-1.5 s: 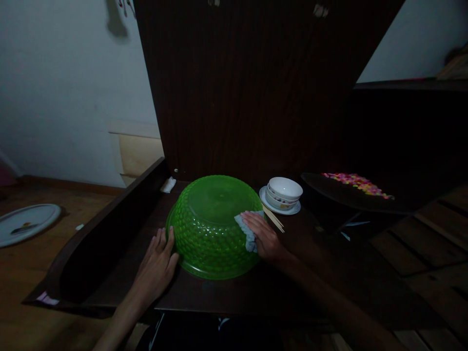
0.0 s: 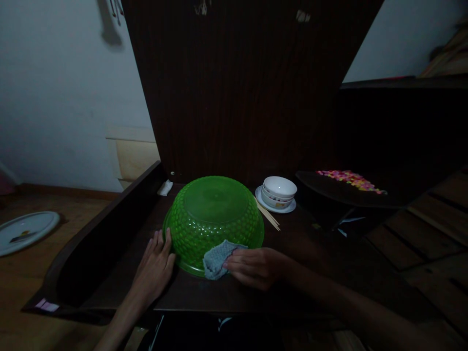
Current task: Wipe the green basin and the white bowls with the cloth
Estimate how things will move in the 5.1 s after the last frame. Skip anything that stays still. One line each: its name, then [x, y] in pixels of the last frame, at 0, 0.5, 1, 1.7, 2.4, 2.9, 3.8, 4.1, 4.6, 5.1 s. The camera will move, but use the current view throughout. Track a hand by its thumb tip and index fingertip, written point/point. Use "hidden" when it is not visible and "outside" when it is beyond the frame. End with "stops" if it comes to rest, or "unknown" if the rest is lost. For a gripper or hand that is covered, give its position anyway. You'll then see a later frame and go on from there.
light blue cloth: [220, 259] [209, 257] [235, 253] [251, 251] [222, 243] [227, 258] [225, 233] [190, 247] [181, 244] [248, 239]
left hand: [170, 252]/[171, 231] [170, 253]/[171, 230] [170, 253]/[171, 231] [159, 242]/[165, 223] [166, 254]/[164, 226] [175, 267]/[166, 231] [183, 266]/[171, 230] [184, 267]/[174, 230] [174, 263]/[175, 234] [175, 260]/[173, 233]
right hand: [238, 277]/[231, 274] [209, 282]/[204, 277] [236, 278]/[235, 276] [253, 271]/[246, 268] [216, 251]/[207, 232] [220, 287]/[207, 284] [230, 236]/[208, 225] [187, 254]/[179, 237] [181, 260]/[172, 243] [252, 244]/[238, 231]

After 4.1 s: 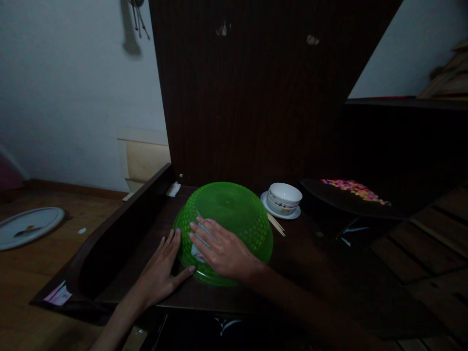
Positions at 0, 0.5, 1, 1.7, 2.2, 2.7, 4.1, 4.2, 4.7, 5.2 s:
green plastic basin: [223, 231] [223, 229] [222, 230] [222, 230] [220, 231] [221, 230] [217, 217] [215, 212] [217, 188] [217, 190]
light blue cloth: [199, 247] [190, 243] [255, 242] [214, 248] [236, 271] [266, 256] [284, 230] [284, 225] [279, 228] [285, 214]
left hand: [191, 267]/[182, 230] [181, 263]/[182, 234] [181, 260]/[181, 233] [179, 261]/[181, 235] [178, 259]/[180, 234] [181, 260]/[180, 233] [156, 248]/[164, 241] [152, 245]/[161, 239] [145, 226]/[146, 229] [159, 198]/[155, 202]
right hand: [196, 254]/[189, 236] [190, 259]/[182, 243] [259, 246]/[245, 233] [202, 264]/[193, 253] [242, 293]/[227, 293] [265, 255]/[258, 261] [283, 223]/[271, 219] [282, 215]/[272, 205] [270, 202]/[267, 198] [280, 187]/[276, 186]

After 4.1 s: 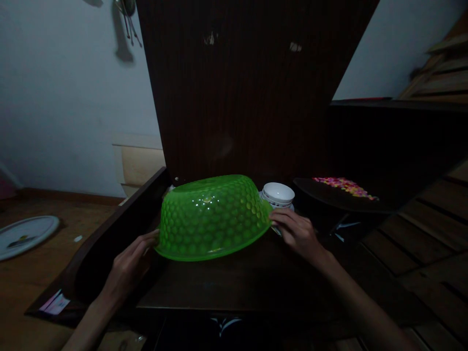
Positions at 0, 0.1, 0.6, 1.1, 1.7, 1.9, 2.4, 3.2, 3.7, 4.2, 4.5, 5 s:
green plastic basin: [212, 218] [210, 213] [212, 190] [211, 192] [208, 217] stops
light blue cloth: [276, 228] [276, 224] [273, 227] [278, 213] [269, 218] [270, 218] [272, 217] [261, 203] [242, 186] [225, 185] [226, 177] [222, 185]
left hand: [152, 251]/[160, 244] [149, 248]/[157, 242] [141, 229]/[142, 233] [154, 202]/[150, 206] [161, 198]/[164, 200] [163, 200]/[166, 201] [164, 199]/[166, 202] [196, 188]/[194, 189] [240, 181]/[233, 185] [230, 173]/[220, 160] [225, 175]/[219, 157] [214, 172]/[215, 169]
right hand: [275, 222]/[264, 218] [274, 214]/[264, 205] [264, 201]/[261, 198] [271, 187]/[268, 187] [254, 199]/[257, 202] unknown

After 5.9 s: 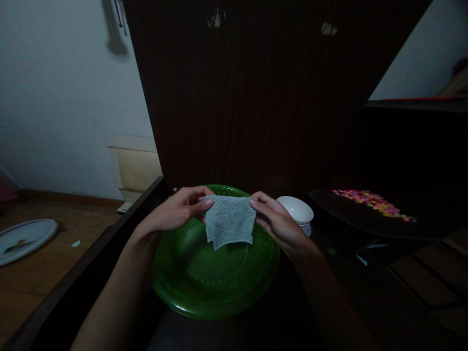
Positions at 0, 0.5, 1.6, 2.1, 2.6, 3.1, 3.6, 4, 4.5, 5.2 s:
green plastic basin: [214, 253] [214, 253] [214, 253] [214, 253] [214, 253] [209, 244] [215, 246] [216, 245] [217, 248] [217, 258]
light blue cloth: [230, 220] [233, 221] [227, 225] [235, 227] [269, 226] [324, 231] [313, 229] [313, 228] [317, 221] [261, 227]
white bowl: [296, 210] [296, 210] [296, 210] [296, 210] [296, 210] [296, 210] [291, 210] [293, 210] [295, 200] [231, 203]
left hand: [219, 203]/[216, 207] [224, 213]/[220, 198] [225, 207]/[225, 208] [228, 217]/[227, 211] [216, 209]/[213, 206] [174, 213]/[172, 204] [179, 218]/[176, 208] [179, 218]/[177, 208] [184, 212]/[181, 200] [218, 205]/[221, 201]
right hand: [249, 201]/[246, 205] [240, 203]/[234, 201] [238, 209]/[236, 213] [243, 212]/[239, 206] [275, 216]/[272, 210] [315, 205]/[316, 211] [301, 209]/[303, 208] [304, 205]/[306, 203] [310, 199]/[309, 198] [250, 198]/[248, 198]

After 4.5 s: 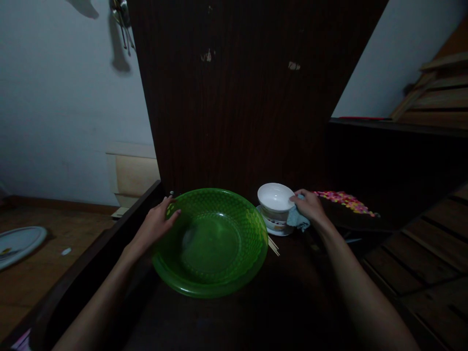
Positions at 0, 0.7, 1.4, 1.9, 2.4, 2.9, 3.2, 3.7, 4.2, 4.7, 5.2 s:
light blue cloth: [298, 217] [248, 222] [239, 220] [238, 217] [237, 217] [235, 212] [235, 207] [244, 203] [236, 188] [212, 214] [208, 209]
white bowl: [276, 199] [221, 200] [209, 200] [211, 202] [210, 199] [208, 193] [208, 192] [208, 194] [212, 197] [218, 210] [211, 211]
left hand: [181, 211]/[178, 201] [210, 203]/[213, 201] [194, 204]/[203, 196] [198, 212]/[208, 200] [200, 200]/[200, 201] [199, 204]/[201, 195] [198, 200]/[197, 196] [201, 198]/[201, 198] [206, 201]/[208, 196] [207, 215]/[215, 203] [204, 208]/[210, 203]
right hand: [291, 198]/[291, 198] [238, 198]/[237, 198] [227, 201]/[228, 201] [229, 201]/[227, 199] [229, 197]/[227, 199] [233, 206]/[229, 195] [232, 199]/[233, 198] [244, 189]/[245, 196] [236, 189]/[233, 193] [218, 221]/[207, 209] [218, 217]/[210, 213]

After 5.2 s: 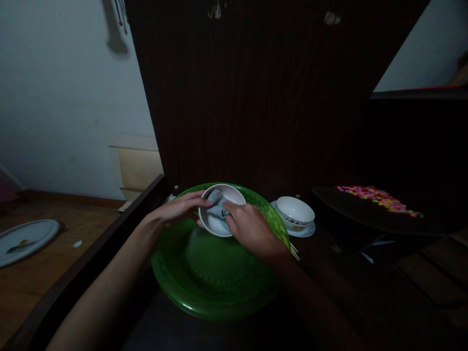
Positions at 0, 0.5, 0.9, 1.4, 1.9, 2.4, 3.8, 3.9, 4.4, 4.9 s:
light blue cloth: [217, 207] [217, 206] [225, 209] [219, 208] [224, 215] [219, 209] [220, 211] [222, 213] [221, 211] [221, 215]
left hand: [214, 205]/[220, 200] [206, 212]/[216, 199] [207, 213]/[218, 205] [210, 212]/[217, 207] [211, 214]/[223, 205] [209, 216]/[223, 202] [205, 215]/[218, 203] [205, 213]/[218, 203] [206, 217]/[222, 203] [206, 219]/[220, 206]
right hand: [229, 215]/[220, 211] [215, 220]/[206, 218] [231, 222]/[216, 219] [216, 224]/[209, 230] [228, 232]/[221, 223] [212, 234]/[206, 217] [219, 235]/[211, 226] [222, 236]/[217, 231] [219, 242]/[217, 214] [220, 247]/[211, 233]

